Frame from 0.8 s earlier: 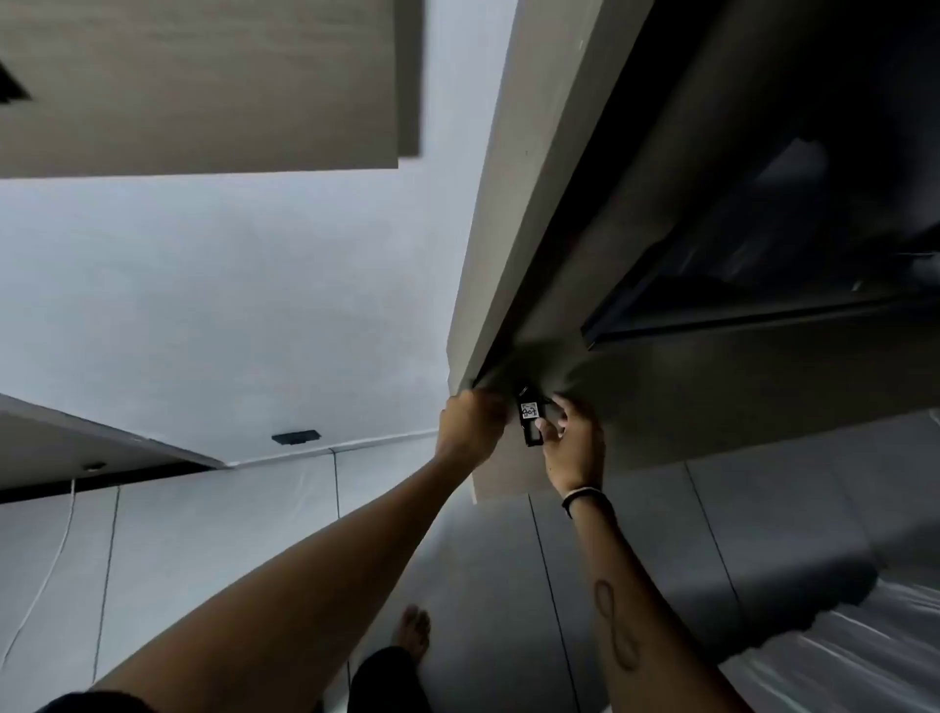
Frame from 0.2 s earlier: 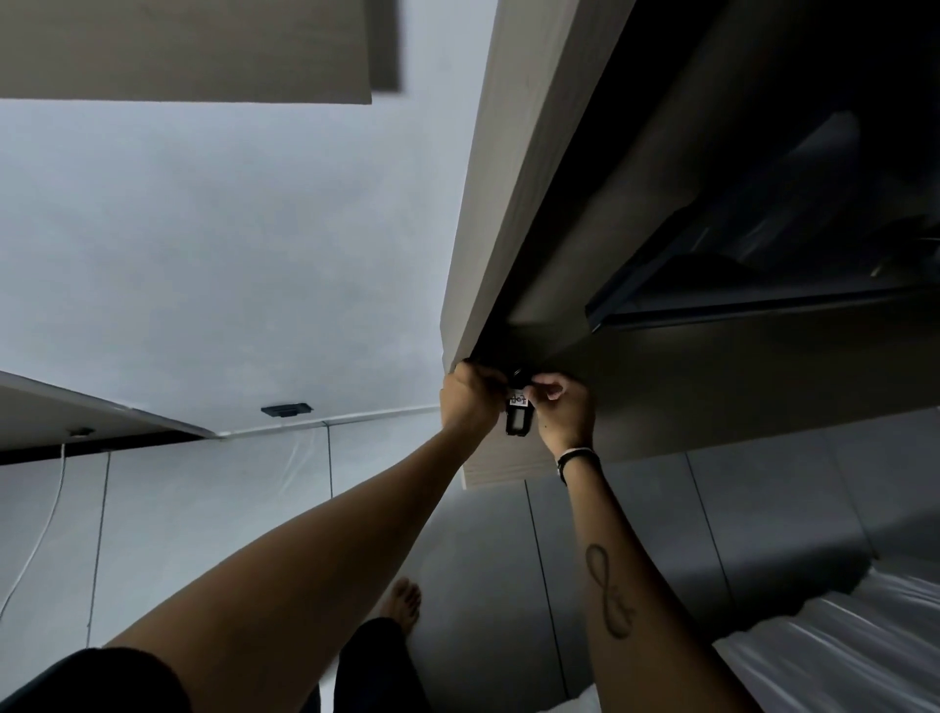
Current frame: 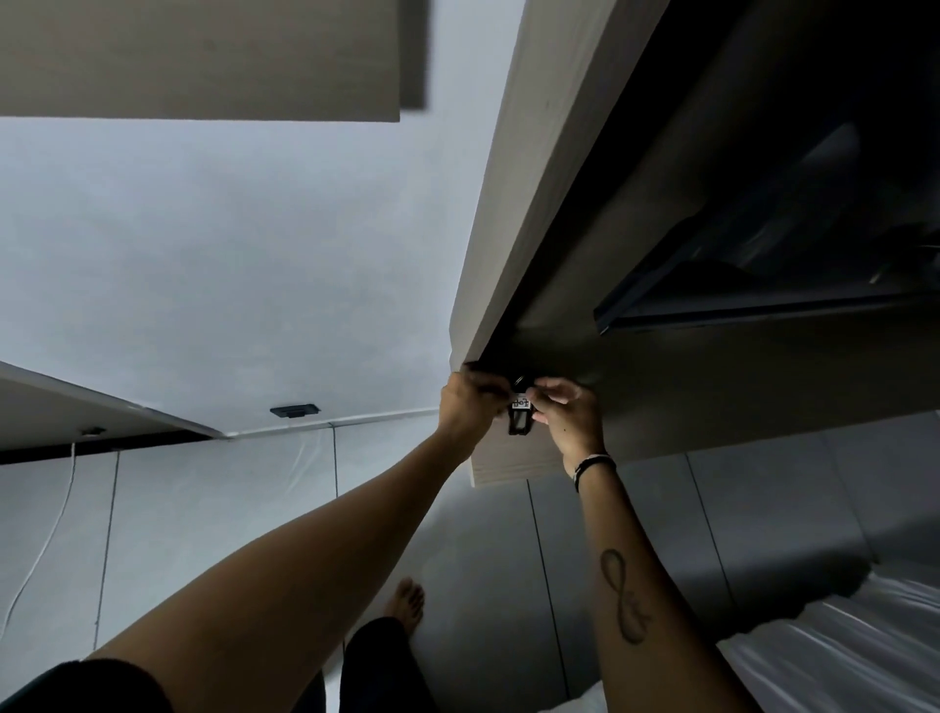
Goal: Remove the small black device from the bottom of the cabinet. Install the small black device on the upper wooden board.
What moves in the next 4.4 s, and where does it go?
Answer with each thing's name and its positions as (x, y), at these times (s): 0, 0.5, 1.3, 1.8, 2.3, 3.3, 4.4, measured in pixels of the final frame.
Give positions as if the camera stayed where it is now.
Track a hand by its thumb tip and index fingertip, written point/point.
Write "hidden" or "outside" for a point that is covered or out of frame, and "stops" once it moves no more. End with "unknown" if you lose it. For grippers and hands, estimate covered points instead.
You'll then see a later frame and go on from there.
small black key fob with QR label: (520, 406) (396, 398) outside hidden hidden hidden hidden
left hand: (505, 398)/(504, 393) (385, 395)/(380, 385) outside unknown
right hand: (528, 396)/(531, 388) (413, 387)/(416, 378) outside unknown

